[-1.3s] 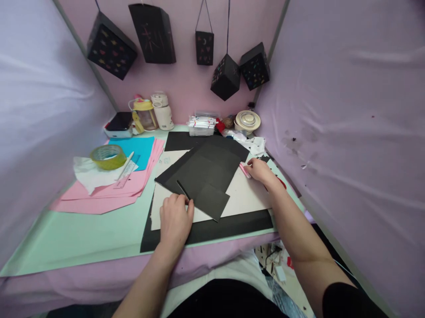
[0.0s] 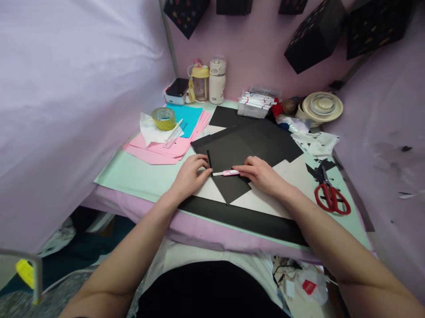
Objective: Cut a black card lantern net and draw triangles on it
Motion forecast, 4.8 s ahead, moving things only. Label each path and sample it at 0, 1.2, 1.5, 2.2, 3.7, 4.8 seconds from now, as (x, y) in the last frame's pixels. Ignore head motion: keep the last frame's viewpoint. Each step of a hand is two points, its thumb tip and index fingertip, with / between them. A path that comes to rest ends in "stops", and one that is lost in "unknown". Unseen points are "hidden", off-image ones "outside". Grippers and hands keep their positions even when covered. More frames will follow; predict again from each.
black card lantern net: (246, 155) (244, 151) (239, 155) (247, 159) (248, 163) (246, 165)
pink craft knife: (227, 173) (246, 175) (297, 161) (203, 126) (192, 145) (222, 150)
thin black card strip: (209, 160) (234, 163) (288, 154) hidden hidden hidden
left hand: (211, 169)/(208, 172) (241, 179)/(239, 186) (224, 169)/(226, 164) (215, 174)/(209, 165) (211, 173)/(208, 167) (207, 171)/(204, 159)
right hand: (241, 172)/(232, 168) (240, 185)/(241, 184) (287, 170)/(285, 169) (208, 139)/(212, 146) (201, 155)/(200, 156) (231, 152)/(231, 151)

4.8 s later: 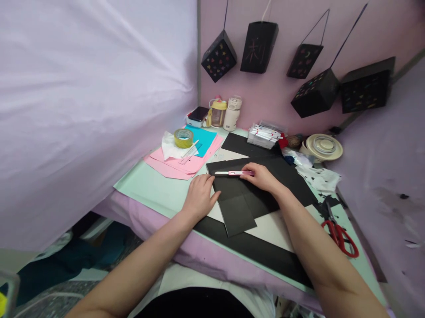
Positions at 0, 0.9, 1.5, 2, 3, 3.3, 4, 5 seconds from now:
pink craft knife: (234, 173) (226, 172) (225, 172) (221, 171) (217, 165) (220, 165) (215, 170) (322, 205)
thin black card strip: hidden hidden hidden hidden (208, 158) (212, 156) (206, 163) (317, 194)
left hand: (218, 190)/(216, 178) (218, 191)/(218, 180) (218, 191)/(219, 181) (219, 193)/(219, 186) (220, 193)/(222, 193) (220, 193)/(223, 194) (206, 188)/(212, 182) (213, 194)/(219, 199)
right hand: (241, 175)/(241, 174) (233, 170)/(229, 167) (232, 170)/(227, 167) (228, 170)/(223, 168) (214, 174)/(222, 178) (217, 177)/(220, 176) (219, 182)/(218, 180) (323, 214)/(326, 210)

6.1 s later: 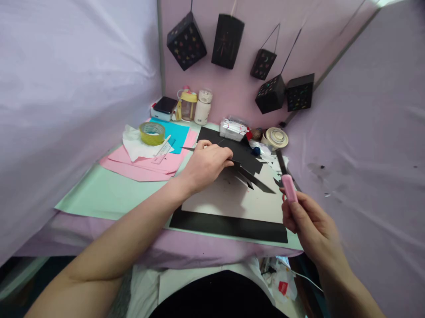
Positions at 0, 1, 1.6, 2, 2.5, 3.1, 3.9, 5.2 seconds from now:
black card lantern net: (234, 165) (233, 141) (223, 171) (223, 171) (224, 173) (227, 132) (307, 45) (215, 168)
pink craft knife: (289, 187) (285, 185) (280, 183) (281, 181) (283, 182) (285, 185) (288, 191) (288, 191)
thin black card strip: (282, 163) hidden (266, 165) stops
left hand: (232, 161)/(229, 161) (178, 123)/(177, 127) (192, 153)/(186, 143) (191, 155)/(190, 146) (193, 152)/(191, 143) (246, 27)/(248, 42) outside (240, 203)/(243, 195)
right hand: (291, 202)/(280, 194) (287, 192)/(284, 188) (286, 192)/(282, 190) (285, 190)/(282, 186) (281, 183)/(280, 177) (280, 182)/(273, 173) (314, 176)/(306, 173) (255, 212)/(249, 206)

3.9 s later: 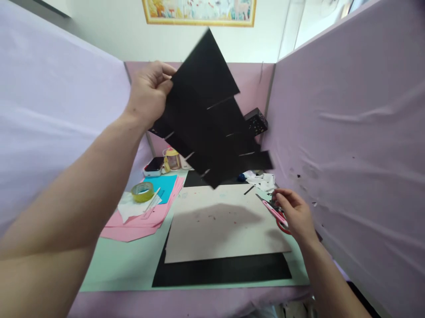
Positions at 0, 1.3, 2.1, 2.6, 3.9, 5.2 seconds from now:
black card lantern net: (206, 119) (193, 210) (190, 213) stops
left hand: (183, 76)/(179, 76) (221, 241)/(225, 230) (215, 253)/(220, 249) (222, 250)/(221, 253) (222, 237)/(221, 240) (223, 239)/(223, 241)
right hand: (276, 193)/(275, 192) (240, 247)/(234, 242) (241, 248)/(236, 246) (242, 247)/(237, 245) (240, 236)/(240, 238) (236, 240)/(237, 238)

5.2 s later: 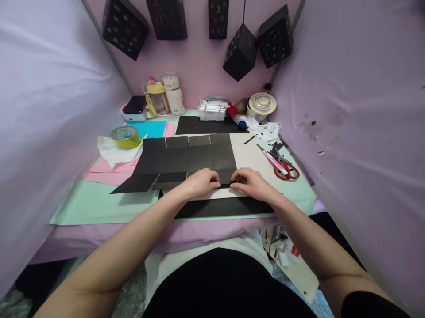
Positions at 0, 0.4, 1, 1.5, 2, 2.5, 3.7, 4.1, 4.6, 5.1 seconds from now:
left hand: (218, 183)/(217, 185) (219, 185)/(217, 190) (221, 186)/(220, 189) (221, 181)/(221, 184) (221, 181)/(218, 183) (220, 181)/(218, 184) (219, 181)/(217, 184) (219, 180)/(217, 180) (251, 219)/(240, 190) (249, 217)/(240, 191)
right hand: (231, 185)/(232, 183) (229, 187)/(233, 191) (231, 188)/(233, 191) (232, 181)/(232, 185) (231, 181)/(234, 183) (231, 182)/(234, 183) (238, 181)/(243, 182) stops

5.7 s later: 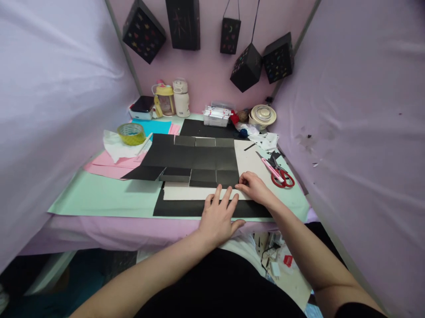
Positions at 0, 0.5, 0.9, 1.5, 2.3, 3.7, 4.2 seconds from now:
left hand: (246, 220)/(238, 195) (231, 210)/(230, 192) (213, 198)/(215, 186) (213, 200)/(217, 187) stops
right hand: (237, 185)/(241, 186) (236, 194)/(230, 188) (228, 199)/(225, 188) (223, 204)/(221, 188) (224, 203)/(220, 188) (232, 200)/(225, 187) (228, 198)/(223, 187)

